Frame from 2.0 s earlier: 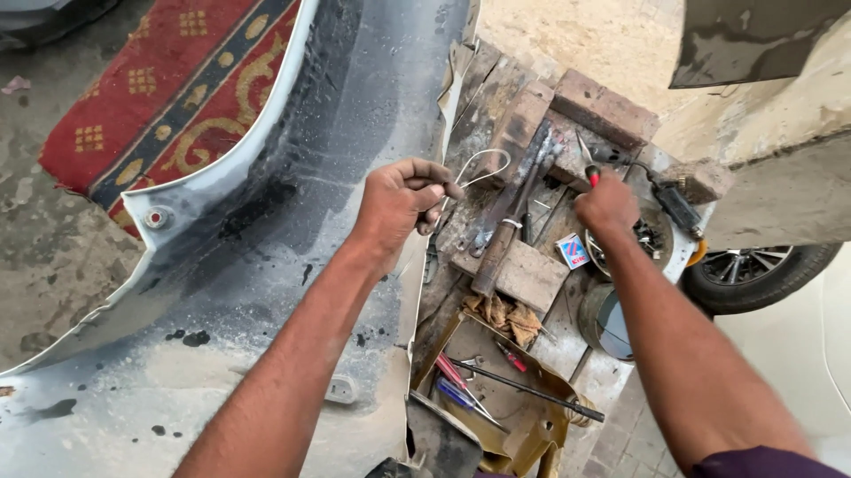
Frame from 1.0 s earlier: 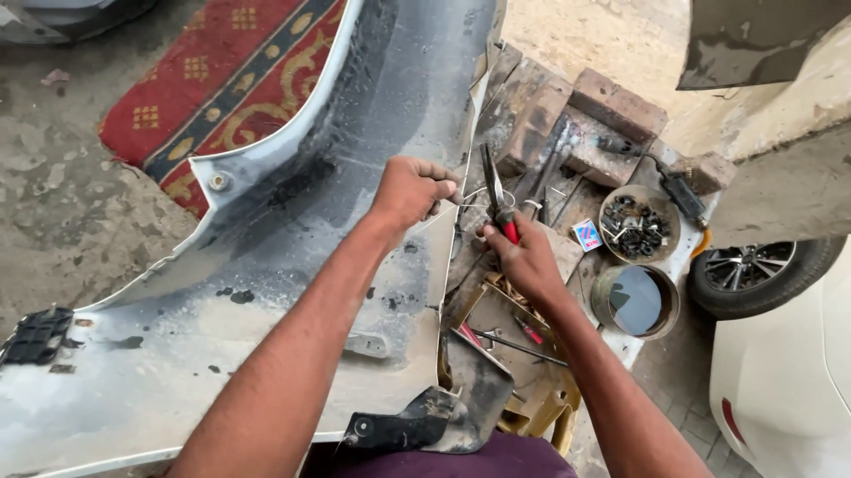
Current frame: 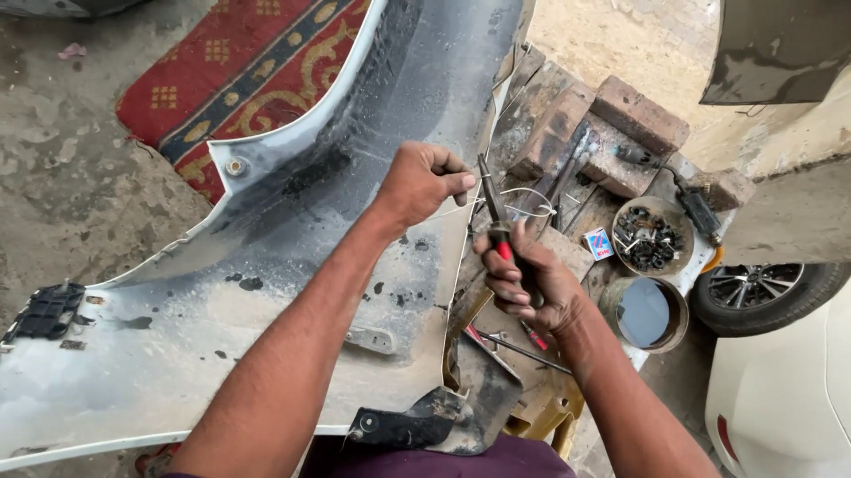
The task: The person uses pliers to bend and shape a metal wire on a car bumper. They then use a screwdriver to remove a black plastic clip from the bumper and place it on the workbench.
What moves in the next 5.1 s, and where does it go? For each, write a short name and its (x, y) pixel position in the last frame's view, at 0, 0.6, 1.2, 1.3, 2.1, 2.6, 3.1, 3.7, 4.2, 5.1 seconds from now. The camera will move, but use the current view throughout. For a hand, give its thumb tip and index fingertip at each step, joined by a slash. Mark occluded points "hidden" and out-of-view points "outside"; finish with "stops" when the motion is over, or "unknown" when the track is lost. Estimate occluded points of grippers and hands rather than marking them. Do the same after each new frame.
red-handled needle-nose pliers: (500, 234) (502, 216) (500, 222) (500, 219) (500, 217) (495, 222) (480, 229) (484, 232) (487, 226) (510, 212)
thin looped metal wire: (503, 202) (491, 202) (503, 203) (503, 202) (516, 202) (482, 223) (506, 223) (493, 210) (502, 212) (486, 154)
left hand: (471, 179)/(474, 180) (468, 184)/(468, 186) (468, 183)/(471, 187) (468, 183)/(471, 188) (476, 205)/(482, 207) (473, 211)/(478, 186) (463, 214)/(480, 188) (452, 196)/(462, 165) (443, 171)/(462, 173) (462, 169)/(460, 166)
right hand: (523, 217)/(474, 245) (482, 225)/(511, 202) (475, 226)/(491, 231) (475, 227)/(492, 236) (478, 226)/(483, 228) (476, 233)/(484, 249) (450, 232)/(466, 241) (468, 233)/(475, 250) (497, 205)/(466, 237) (512, 199)/(474, 209)

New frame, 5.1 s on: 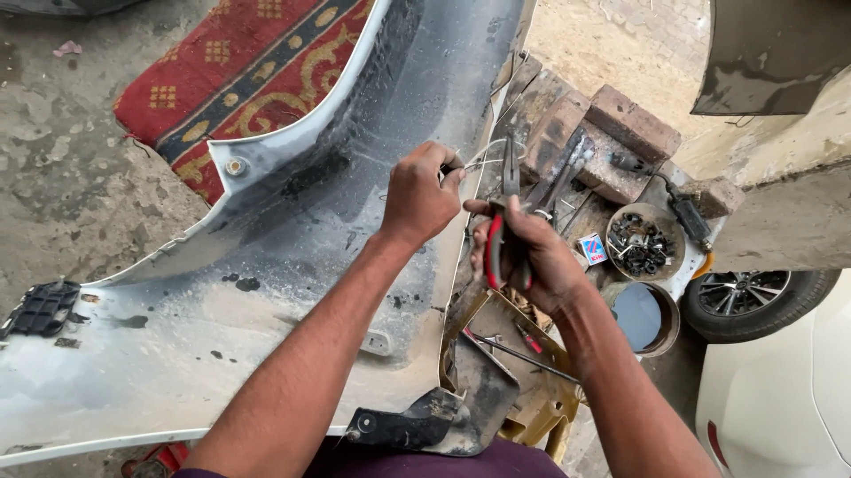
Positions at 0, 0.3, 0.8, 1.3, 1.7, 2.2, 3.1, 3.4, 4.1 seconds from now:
red-handled needle-nose pliers: (507, 212) (513, 215) (499, 220) (505, 229) (505, 209) (501, 217) (504, 220) (581, 189) (613, 170)
thin looped metal wire: (484, 155) (494, 164) (490, 156) (525, 152) (496, 150) (501, 155) (499, 177) (467, 150) (534, 119)
left hand: (460, 170)/(458, 167) (464, 171)/(463, 175) (462, 168)/(462, 173) (485, 166)/(482, 168) (467, 167)/(466, 174) (474, 171)/(472, 174) (476, 183)/(474, 177) (464, 189)/(476, 170) (519, 164)/(523, 149)
right hand: (509, 200)/(471, 209) (486, 221)/(502, 206) (473, 229)/(480, 231) (530, 207)/(483, 243) (482, 220)/(510, 193) (468, 226)/(484, 218) (480, 227)/(490, 219) (553, 201)/(565, 202) (611, 201)/(617, 193)

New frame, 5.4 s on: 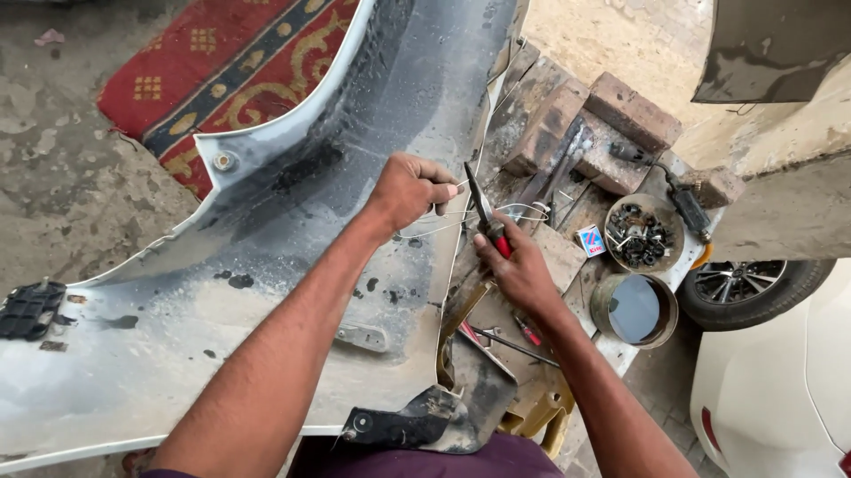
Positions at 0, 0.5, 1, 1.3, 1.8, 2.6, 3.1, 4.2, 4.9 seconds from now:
thin looped metal wire: (484, 218) (480, 224) (495, 221) (493, 207) (499, 203) (493, 200) (496, 210) (454, 191) (486, 150)
left hand: (452, 189)/(462, 186) (451, 189)/(459, 187) (469, 185)/(469, 187) (458, 180)/(461, 186) (459, 184)/(465, 190) (464, 202)/(467, 207) (474, 209)/(474, 205) (445, 184)/(449, 161) (462, 163)/(460, 155)
right hand: (473, 241)/(482, 211) (472, 232)/(477, 228) (505, 226)/(469, 252) (476, 228)/(484, 228) (479, 244)/(488, 203) (471, 238)/(475, 223) (467, 238)/(476, 230) (463, 227)/(480, 248) (505, 207)/(461, 233)

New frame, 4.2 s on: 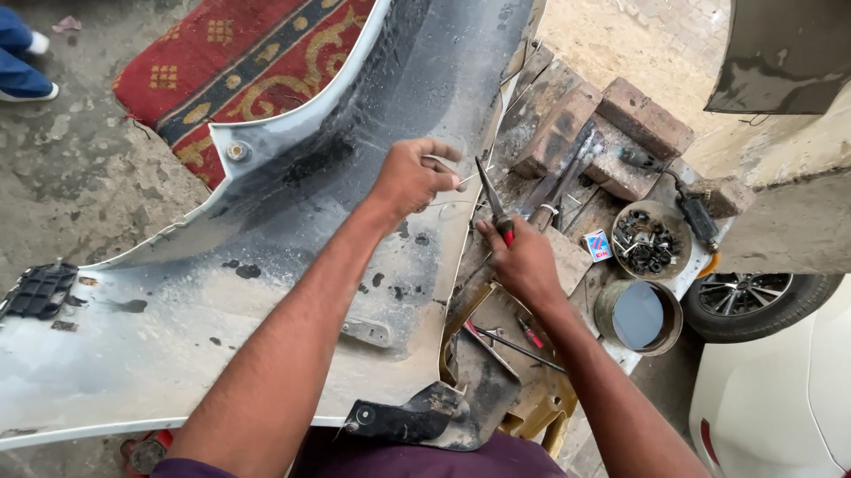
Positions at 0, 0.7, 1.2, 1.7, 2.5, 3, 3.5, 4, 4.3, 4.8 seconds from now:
red-handled needle-nose pliers: (501, 222) (498, 222) (497, 210) (495, 213) (506, 210) (506, 214) (591, 193) (631, 163) (638, 163) (623, 187)
thin looped metal wire: (463, 190) (497, 150) (451, 121) (451, 124) (472, 121) (476, 134) (526, 158) (627, 180) (574, 288) (579, 288)
left hand: (455, 183)/(459, 160) (473, 162)/(471, 154) (445, 160)/(444, 173) (442, 163)/(442, 180) (462, 156)/(459, 169) (471, 167)/(467, 181) (500, 186)/(515, 175) (566, 230)/(585, 221) (542, 270)/(559, 272) (533, 266)/(539, 265)
right hand: (471, 226)/(487, 248) (514, 207)/(469, 232) (473, 222)/(494, 195) (465, 221)/(483, 209) (482, 216)/(479, 230) (482, 227)/(507, 201) (562, 207)/(580, 216) (628, 184)/(637, 189) (640, 190)/(644, 184) (626, 214)/(624, 198)

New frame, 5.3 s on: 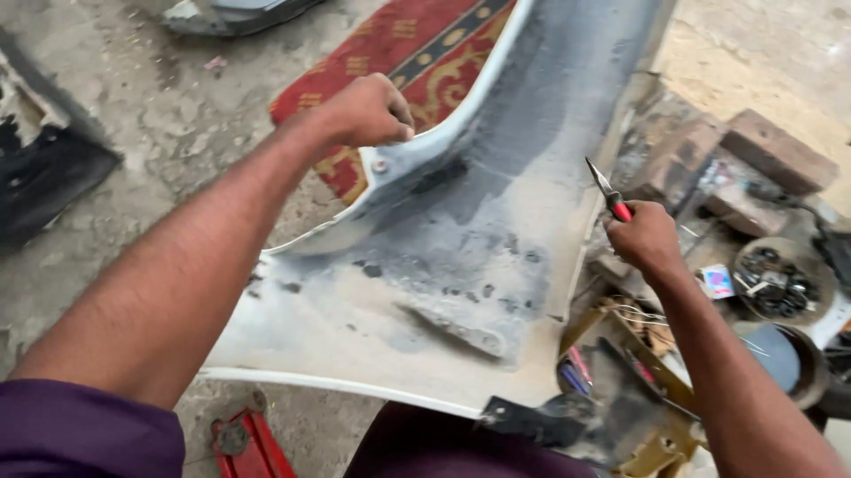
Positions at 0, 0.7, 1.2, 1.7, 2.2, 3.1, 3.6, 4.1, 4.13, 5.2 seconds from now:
red-handled needle-nose pliers: (614, 200) (401, 170) (440, 159) (495, 101) (391, 21) (382, 76) (366, 98) (375, 101) (375, 101) (361, 115)
white and grey car bumper: (512, 186) (514, 163) (504, 123) (530, 83) (567, 88) (570, 86) (577, 89) (583, 83) (583, 82) (554, 101)
left hand: (409, 138)/(410, 140) (255, 228)/(251, 232) (201, 174)/(199, 165) (169, 150)/(176, 125) (185, 129)/(194, 94) (194, 124)/(185, 98) (183, 102)/(173, 83) (194, 114)/(193, 112) (197, 114)/(195, 117) (183, 95)/(170, 111)
right hand: (613, 225)/(615, 232) (415, 179)/(437, 190) (447, 164)/(463, 175) (501, 86)/(495, 118) (390, 52)/(415, 45) (382, 99)/(410, 91) (381, 113)/(412, 109) (385, 119)/(414, 110) (384, 121)/(414, 112) (378, 125)/(407, 115)

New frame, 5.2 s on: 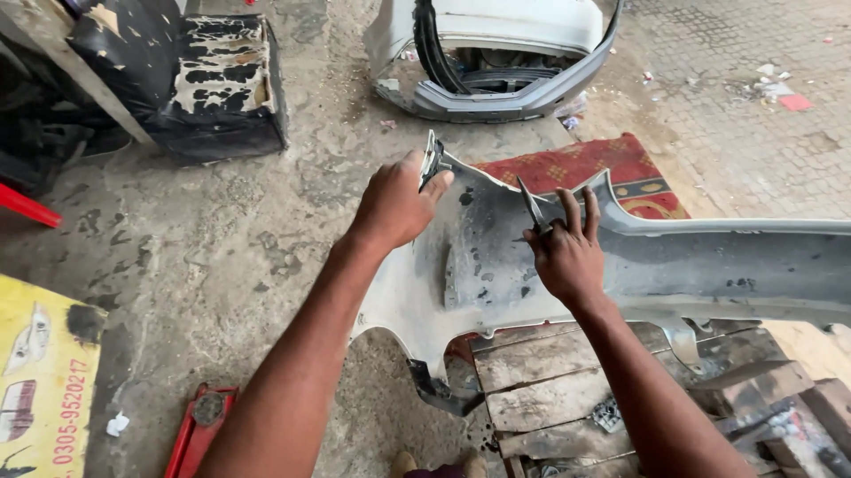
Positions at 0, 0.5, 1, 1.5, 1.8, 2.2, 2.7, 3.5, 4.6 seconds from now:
red-handled needle-nose pliers: (540, 226) (563, 232) (571, 237) (566, 242) (562, 257) (541, 355) (532, 377) stops
white and grey car bumper: (658, 268) (663, 271) (669, 276) (667, 275) (664, 281) (672, 286) (661, 284) (660, 322) (666, 334)
black plastic clip bracket: (608, 416) (608, 416) (608, 416) (608, 416) (608, 416) (608, 416) (588, 397) (553, 364) (385, 374)
left hand: (446, 177)/(425, 181) (444, 179)/(423, 194) (413, 159)/(428, 176) (428, 207)/(425, 189) (415, 219)/(420, 193) (421, 232)/(426, 205) (436, 254)/(431, 213) (437, 266)/(434, 229) (420, 256)/(416, 233)
right hand: (526, 234)/(546, 235) (525, 237)/(548, 238) (526, 236)/(551, 239) (525, 236)/(550, 240) (521, 245)/(545, 246) (518, 358)/(533, 364) (596, 402)/(626, 397) (534, 366)/(549, 360) (396, 377)/(419, 297)

